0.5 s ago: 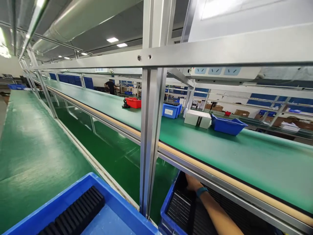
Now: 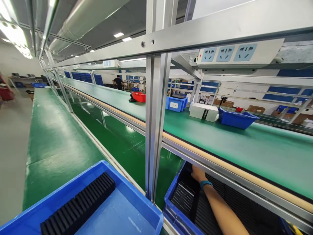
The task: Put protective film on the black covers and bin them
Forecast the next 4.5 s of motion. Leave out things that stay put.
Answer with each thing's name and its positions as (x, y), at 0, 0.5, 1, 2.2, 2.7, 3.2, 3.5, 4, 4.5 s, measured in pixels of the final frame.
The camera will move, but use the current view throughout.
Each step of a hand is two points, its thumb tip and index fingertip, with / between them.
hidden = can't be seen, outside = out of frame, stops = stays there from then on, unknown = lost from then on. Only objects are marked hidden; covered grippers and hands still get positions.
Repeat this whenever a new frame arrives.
right hand: (187, 164)/(189, 160) outside outside unknown

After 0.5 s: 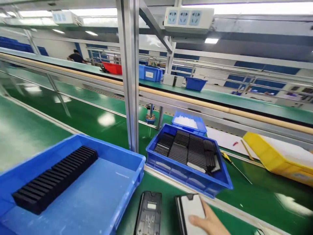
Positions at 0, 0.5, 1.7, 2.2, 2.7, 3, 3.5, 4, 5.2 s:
black plastic cover: (192, 214) outside hidden outside outside outside outside outside hidden
white protective film: (193, 215) outside outside hidden hidden hidden hidden hidden hidden
right hand: (191, 211)/(188, 194) outside outside unknown

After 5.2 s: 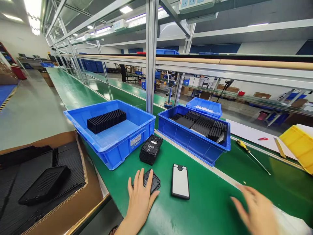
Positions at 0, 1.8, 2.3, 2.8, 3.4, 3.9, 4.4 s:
black plastic cover: (180, 181) (174, 223) (138, 183) (149, 182) (144, 188) stops
black plastic cover: hidden (180, 179) (180, 179) (180, 179) (179, 193) (175, 221) (169, 218)
white protective film: (180, 181) (175, 224) hidden hidden hidden hidden hidden
white protective film: hidden (180, 179) (180, 179) (180, 179) (178, 198) (175, 223) (169, 220)
left hand: (154, 188)/(154, 172) (169, 206)/(179, 208) (138, 176)/(146, 170) (154, 189)/(150, 169) (181, 214)/(177, 187) (168, 204)/(180, 195) (164, 200)/(176, 196)
right hand: (219, 198)/(220, 186) (187, 206)/(184, 206) unknown

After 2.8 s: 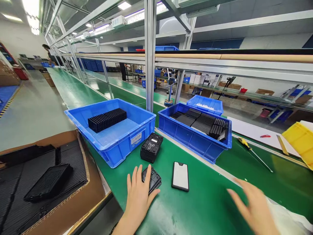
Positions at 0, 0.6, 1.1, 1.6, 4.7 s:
black plastic cover: (150, 180) (145, 186) (145, 186) (145, 186) hidden
black plastic cover: (180, 176) (179, 190) (175, 218) (169, 215) (143, 183)
black plastic cover: hidden (181, 177) (181, 177) (181, 177) (166, 205)
white protective film: (180, 176) (178, 195) (175, 220) (169, 217) hidden
white protective film: hidden (181, 176) (181, 176) (181, 176) (169, 212)
left hand: (154, 186)/(151, 167) (181, 211)/(177, 184) (168, 201)/(180, 192) (164, 198)/(176, 193) (160, 187)/(167, 179)

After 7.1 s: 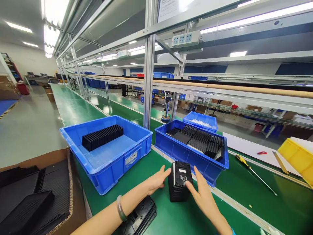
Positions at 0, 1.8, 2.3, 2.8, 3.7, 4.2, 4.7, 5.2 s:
black plastic cover: hidden outside (140, 223) (141, 211) (136, 226) stops
black plastic cover: hidden (181, 178) (181, 178) (181, 178) (184, 181) (195, 220) outside outside
white protective film: hidden (181, 178) (181, 178) (181, 178) (185, 179) (196, 227) outside outside
left hand: (173, 167)/(167, 165) outside/(171, 224) (135, 202)/(144, 187) (150, 212)/(148, 188) (181, 199)/(181, 176) (191, 206)/(183, 187) (177, 217)/(185, 204) (174, 218)/(189, 227)
right hand: (187, 180)/(190, 168) outside unknown

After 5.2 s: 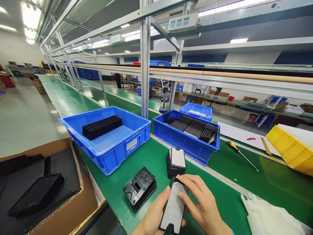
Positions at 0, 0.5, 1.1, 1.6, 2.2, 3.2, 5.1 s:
black plastic cover: (174, 206) (180, 210) (158, 179) (145, 181) (138, 187) (138, 187) hidden
black plastic cover: (178, 158) (178, 158) (178, 158) (178, 158) (178, 157) (174, 195) (144, 179)
white protective film: (174, 207) (181, 211) hidden hidden hidden hidden hidden
left hand: (171, 186)/(182, 192) (174, 187)/(186, 193) (152, 166)/(156, 161) (146, 185)/(142, 166) (179, 174)/(173, 157) (169, 198)/(168, 181) (147, 182)/(144, 164)
right hand: (184, 190)/(180, 186) (189, 189)/(186, 185) unknown

